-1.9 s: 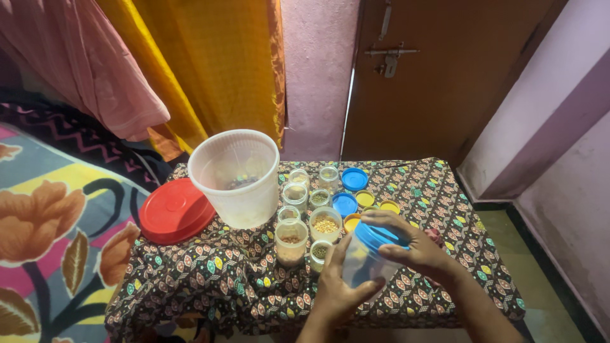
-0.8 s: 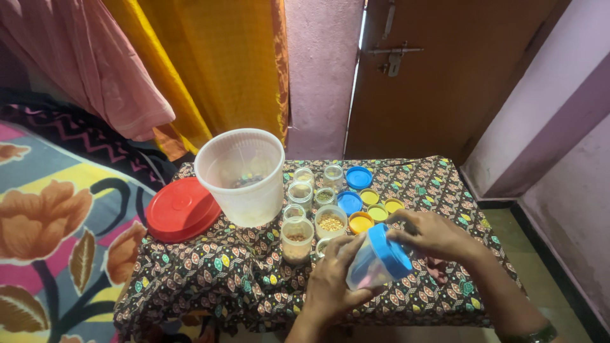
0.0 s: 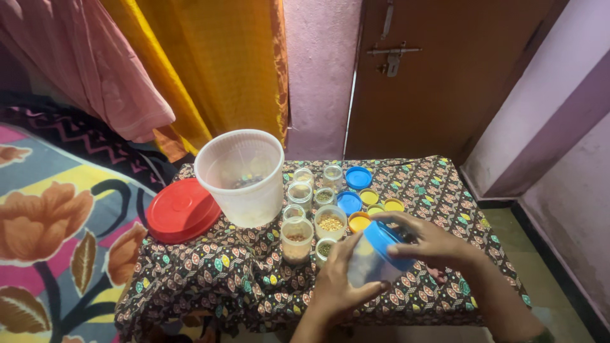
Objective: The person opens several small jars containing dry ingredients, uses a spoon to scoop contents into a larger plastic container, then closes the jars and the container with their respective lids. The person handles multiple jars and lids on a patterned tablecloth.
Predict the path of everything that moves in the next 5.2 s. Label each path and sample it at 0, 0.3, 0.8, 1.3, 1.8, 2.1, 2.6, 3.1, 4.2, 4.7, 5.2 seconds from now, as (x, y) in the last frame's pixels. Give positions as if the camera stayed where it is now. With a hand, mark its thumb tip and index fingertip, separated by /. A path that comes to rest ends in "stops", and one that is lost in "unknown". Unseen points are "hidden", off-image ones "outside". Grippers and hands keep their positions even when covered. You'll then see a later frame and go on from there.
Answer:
clear plastic container with blue lid: (377, 256) (377, 258) (399, 256) (402, 219) (412, 172) (418, 161) (428, 162) stops
maroon cloth: (436, 272) (436, 272) (436, 272) (436, 272) (436, 272) (436, 272) (436, 272) (436, 272) hidden (401, 222) (387, 236)
left hand: (387, 289)/(358, 231) (377, 268)/(362, 232) (405, 285)/(377, 239) (417, 239)/(376, 210) (415, 195)/(384, 170) (414, 189)/(399, 166) (424, 193)/(412, 179) (418, 211)/(405, 184) (400, 256)/(387, 235) (373, 258)/(348, 249) (341, 264)/(305, 253)
right hand: (391, 253)/(372, 218) (403, 244)/(371, 210) (398, 242)/(380, 221) (439, 188)/(413, 186) (422, 171)/(419, 165) (422, 164)/(431, 152) (431, 167)/(443, 157) (437, 195)/(434, 198) (393, 219)/(391, 215) (400, 216)/(400, 205) (388, 225)/(384, 219)

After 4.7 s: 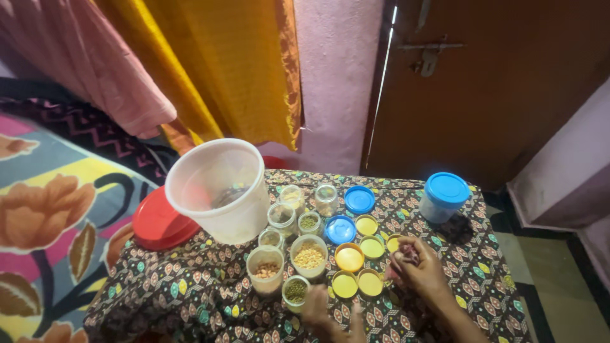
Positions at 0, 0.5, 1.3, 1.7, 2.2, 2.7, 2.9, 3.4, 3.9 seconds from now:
small jar of green beans: (296, 294) (301, 293) (372, 285) (365, 279) (372, 297) (362, 286) (369, 297) (365, 269) (370, 277)
maroon cloth: (406, 257) (385, 272) (412, 278) (426, 282) (395, 274) (434, 270) (398, 273) (397, 252) hidden
left hand: (354, 305)/(322, 293) (322, 301)/(283, 283) (385, 313)/(360, 261) (380, 304)/(362, 261) (380, 322)/(373, 270) (375, 315)/(368, 268) (378, 324)/(375, 276) (377, 286)/(354, 246) (383, 294)/(354, 240)
right hand: (398, 257)/(400, 242) (380, 266)/(378, 257) (394, 252)/(370, 249) (440, 251)/(424, 246) (378, 277)/(368, 261) (422, 244)/(409, 248) (388, 283)/(374, 256) (384, 260)/(375, 253) (382, 264)/(370, 236)

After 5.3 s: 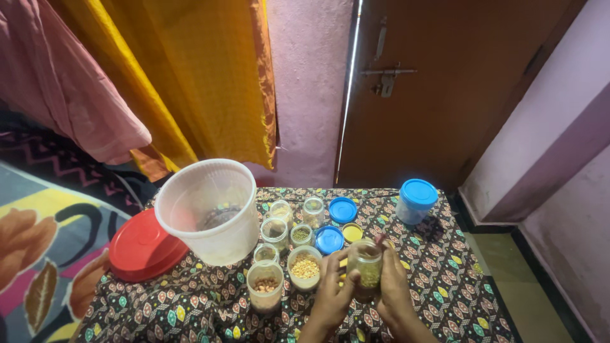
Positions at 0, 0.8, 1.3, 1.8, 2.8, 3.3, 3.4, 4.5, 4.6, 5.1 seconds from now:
small jar of green beans: (365, 268) (364, 267) (356, 264) (368, 277) (356, 271) (351, 278) (351, 279) (366, 293) (366, 295) (354, 292)
maroon cloth: (381, 240) (386, 247) hidden hidden hidden hidden hidden hidden hidden (398, 294)
left hand: (356, 270)/(348, 250) (383, 279)/(358, 243) (382, 273)/(346, 240) (381, 296)/(352, 245) (367, 283)/(349, 247) (373, 303)/(336, 238) (372, 302)/(340, 243) (371, 312)/(358, 274) (379, 310)/(358, 277) (378, 303)/(339, 276)
right hand: (388, 248)/(373, 241) (385, 249)/(362, 242) (382, 254)/(366, 253) (370, 263)/(358, 240) (368, 257)/(354, 227) (370, 265)/(349, 237) (369, 264)/(346, 237) (375, 276)/(381, 291) (379, 271)/(381, 292) (390, 295)/(396, 281)

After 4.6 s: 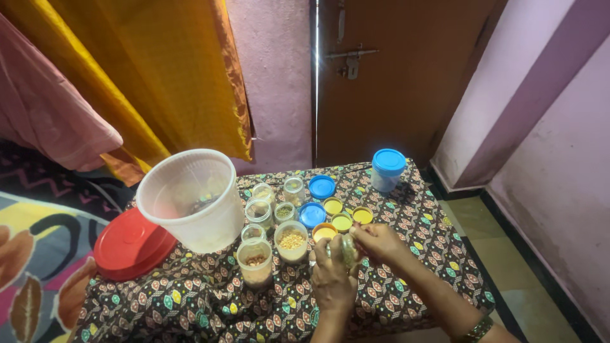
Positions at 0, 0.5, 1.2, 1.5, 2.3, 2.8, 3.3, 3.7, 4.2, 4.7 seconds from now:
small jar of green beans: (344, 252) (332, 248) (324, 228) (329, 231) (330, 236) (321, 230) (313, 242) (329, 220) (393, 189) (395, 190)
maroon cloth: hidden (373, 249) (370, 261) (370, 261) (370, 261) (370, 261) (370, 261) (370, 261) hidden hidden
small yellow jar lid: hidden (352, 246) (351, 219) (339, 218) (338, 224) (329, 214) (337, 212) (342, 211) (401, 179) (399, 182)
left hand: (357, 264)/(335, 236) (354, 256)/(319, 239) (348, 243)/(318, 223) (350, 250)/(325, 225) (342, 259)/(327, 223) (343, 250)/(323, 224) (336, 251)/(321, 230) (346, 242)/(322, 211) (400, 225)/(387, 198) (393, 223)/(378, 195)
right hand: (353, 228)/(357, 247) (368, 253)/(372, 242) (348, 235)/(351, 215) (353, 233)/(356, 225) (340, 234)/(345, 222) (332, 233)/(331, 207) (320, 235)/(321, 226) (334, 230)/(345, 206) (392, 192)/(411, 180) (392, 197)/(414, 178)

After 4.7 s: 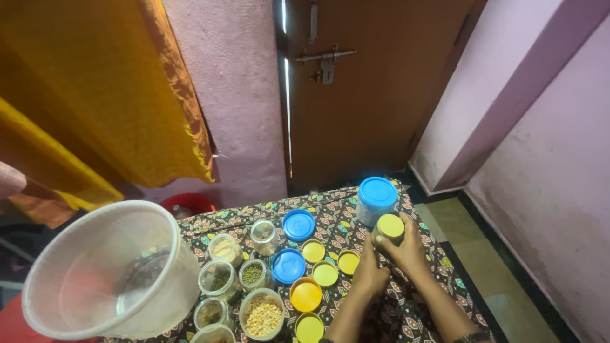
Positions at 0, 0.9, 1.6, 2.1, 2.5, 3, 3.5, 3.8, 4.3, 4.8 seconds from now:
maroon cloth: hidden hidden hidden hidden hidden (356, 313) (350, 328) (336, 313) (360, 301) hidden
small yellow jar lid: (349, 262) (318, 297) (323, 320) hidden hidden hidden (313, 318) (326, 321) (342, 324) (334, 322)
left hand: (384, 268)/(364, 231) (297, 282)/(311, 272) (303, 308)/(323, 295) (321, 311)/(336, 304) (324, 312)/(332, 294) (337, 317)/(350, 304) (292, 305)/(300, 298) (323, 317)/(340, 308) (338, 321)/(339, 319) (329, 310)/(330, 305)
right hand: (380, 235)/(404, 210) (350, 337)/(349, 309) outside/(320, 339) outside (334, 327)/(339, 319) (346, 324)/(345, 318) (357, 329)/(348, 323) (339, 322)/(337, 303) (364, 316)/(362, 285) (339, 335)/(325, 299)

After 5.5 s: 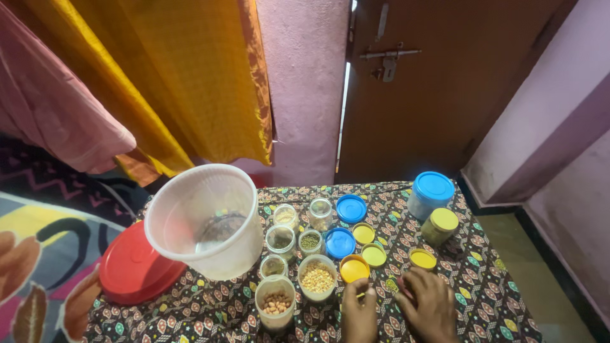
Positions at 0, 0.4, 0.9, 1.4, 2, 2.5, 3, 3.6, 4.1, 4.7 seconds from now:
maroon cloth: hidden (411, 285) (369, 303) (374, 298) (380, 293) (389, 283) (363, 299) hidden hidden (397, 284)
small yellow jar lid: (362, 296) (367, 300) (369, 284) (367, 291) (363, 302) (362, 308) (365, 316) hidden hidden (383, 294)
left hand: (373, 291)/(365, 281) (369, 310)/(364, 283) (352, 279)/(371, 270) (334, 277)/(372, 272) (342, 278)/(359, 277) (341, 282)/(364, 272) (348, 282)/(373, 277) (356, 278)/(372, 267) (369, 279)/(389, 279) (372, 283)/(375, 278)
right hand: (399, 291)/(409, 275) (417, 283)/(410, 273) (368, 310)/(364, 297) (364, 311)/(363, 298) (381, 301)/(375, 288) (401, 281)/(406, 264) (364, 310)/(362, 297) (375, 315)/(365, 292) (386, 295)/(378, 302) (404, 301)/(397, 270)

